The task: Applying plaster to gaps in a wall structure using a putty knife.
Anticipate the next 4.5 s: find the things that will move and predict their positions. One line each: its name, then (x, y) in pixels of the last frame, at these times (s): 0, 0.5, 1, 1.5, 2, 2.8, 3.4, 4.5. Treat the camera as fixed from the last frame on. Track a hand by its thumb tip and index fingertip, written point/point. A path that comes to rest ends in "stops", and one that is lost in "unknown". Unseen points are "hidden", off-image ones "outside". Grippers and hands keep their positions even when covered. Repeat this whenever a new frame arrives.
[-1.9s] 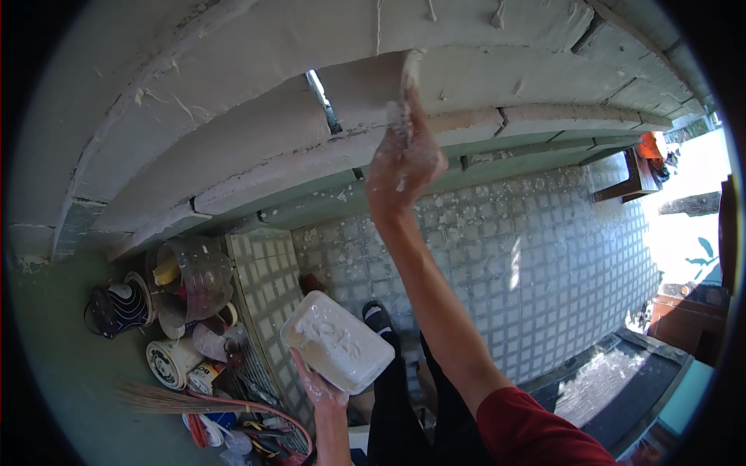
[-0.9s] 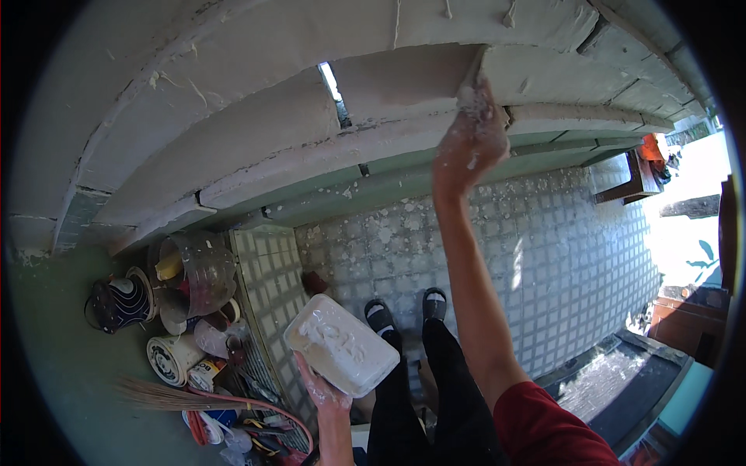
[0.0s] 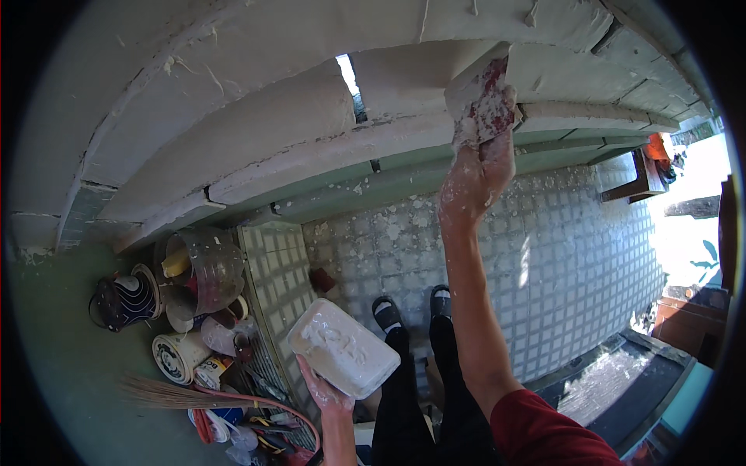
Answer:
red plaster-covered putty knife: (485, 97) (422, 84) (343, 107) (462, 107) (402, 96) (383, 98) (336, 96) (389, 104)
white rectangular plaster tub: (343, 347) (335, 353) (333, 351) (340, 354) (332, 356) (326, 357) (321, 357) (322, 363)
right hand: (465, 132)/(499, 95) (385, 121)/(406, 83) (344, 161)/(338, 124) (464, 158)/(479, 122) (404, 139)/(413, 93) (402, 138)/(406, 95) (345, 141)/(332, 97) (394, 148)/(398, 111)

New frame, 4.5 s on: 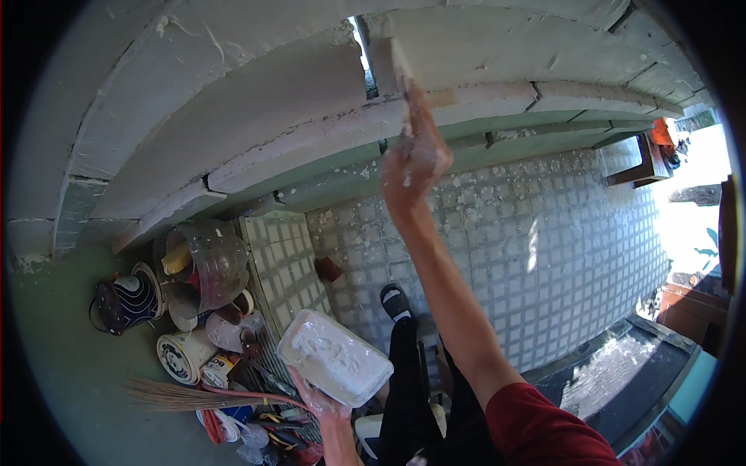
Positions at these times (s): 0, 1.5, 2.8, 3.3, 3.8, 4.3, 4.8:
red plaster-covered putty knife: (402, 79) (491, 74) (482, 66) (395, 137) (297, 88) (239, 114) (299, 144)
white rectangular plaster tub: (335, 358) (339, 360) (361, 366) (346, 387) (289, 378) (258, 374) (263, 375)
left hand: (288, 369)/(303, 344) (291, 374)/(307, 347) (308, 383)/(327, 351) (296, 404)/(314, 373) (246, 391)/(264, 367) (215, 384)/(234, 363) (221, 383)/(235, 358)
right hand: (408, 125)/(412, 85) (475, 122)/(485, 74) (483, 106)/(485, 57) (402, 164)/(393, 125) (277, 106)/(299, 65) (230, 152)/(234, 108) (289, 186)/(298, 148)

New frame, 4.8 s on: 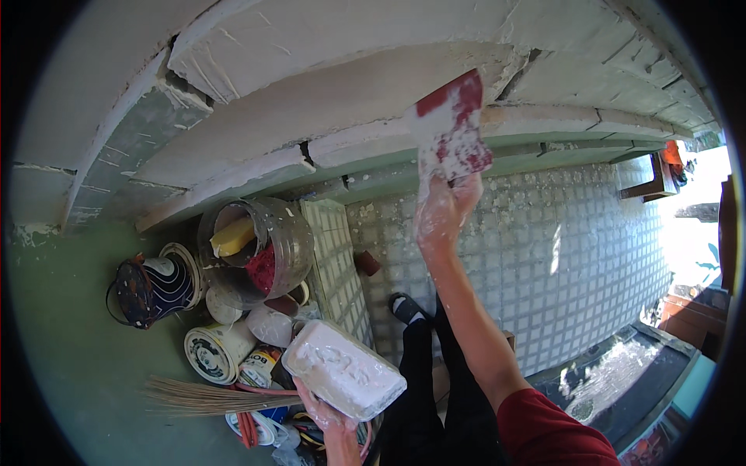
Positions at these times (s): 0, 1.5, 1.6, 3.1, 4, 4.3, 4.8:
red plaster-covered putty knife: (450, 126) (415, 97) (417, 98) (363, 93) (457, 81) (459, 95) (485, 108)
right hand: (430, 164)/(448, 130) (433, 134)/(444, 86) (435, 134)/(442, 89) (368, 114)/(382, 70) (446, 102)/(439, 62) (452, 125)/(451, 81) (461, 135)/(480, 94)

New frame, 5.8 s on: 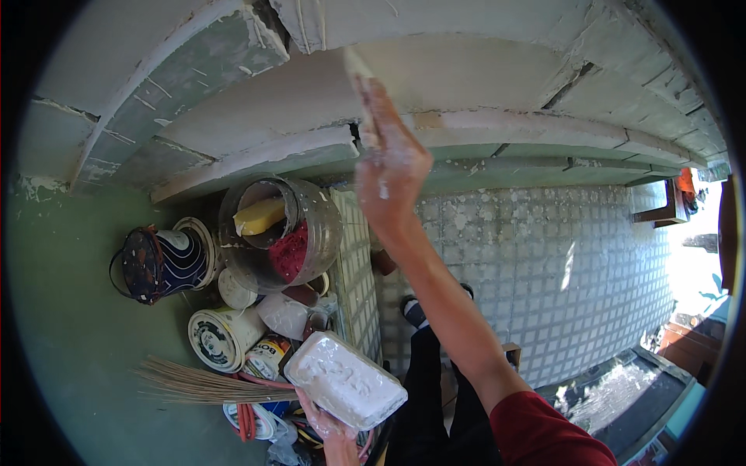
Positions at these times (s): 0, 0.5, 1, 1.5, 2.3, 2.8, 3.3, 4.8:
red plaster-covered putty knife: (364, 96) (368, 91) (401, 81) (527, 101) (427, 127) (627, 322) (624, 394) (459, 452)
white rectangular plaster tub: (351, 383) (347, 386) (348, 390) (348, 394) (367, 388) (450, 395) (535, 423) (392, 423)
right hand: (389, 126)/(397, 80) (375, 119)/(366, 75) (404, 119)/(373, 80) (506, 117)/(521, 89) (449, 148)/(450, 114) (645, 332)/(640, 299) (653, 389)/(646, 354) (507, 464)/(490, 431)

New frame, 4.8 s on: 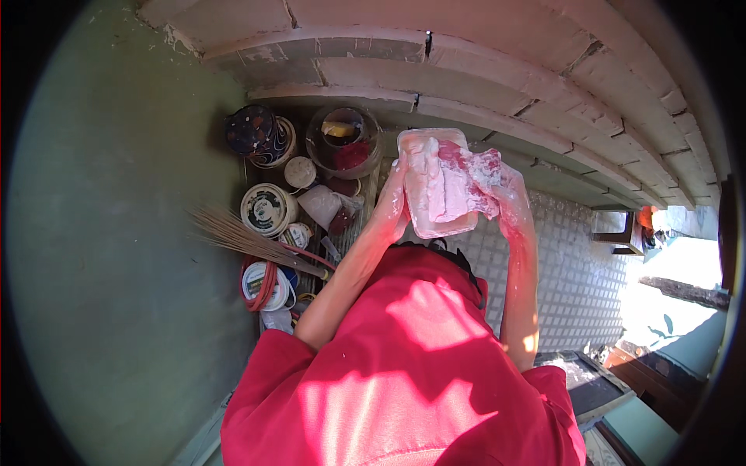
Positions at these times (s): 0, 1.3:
red plaster-covered putty knife: (462, 182) (494, 163)
white rectangular plaster tub: (435, 183) (462, 165)
left hand: (400, 156)/(425, 155) (429, 141)/(445, 141)
right hand: (478, 183)/(471, 174) (506, 175)/(508, 160)

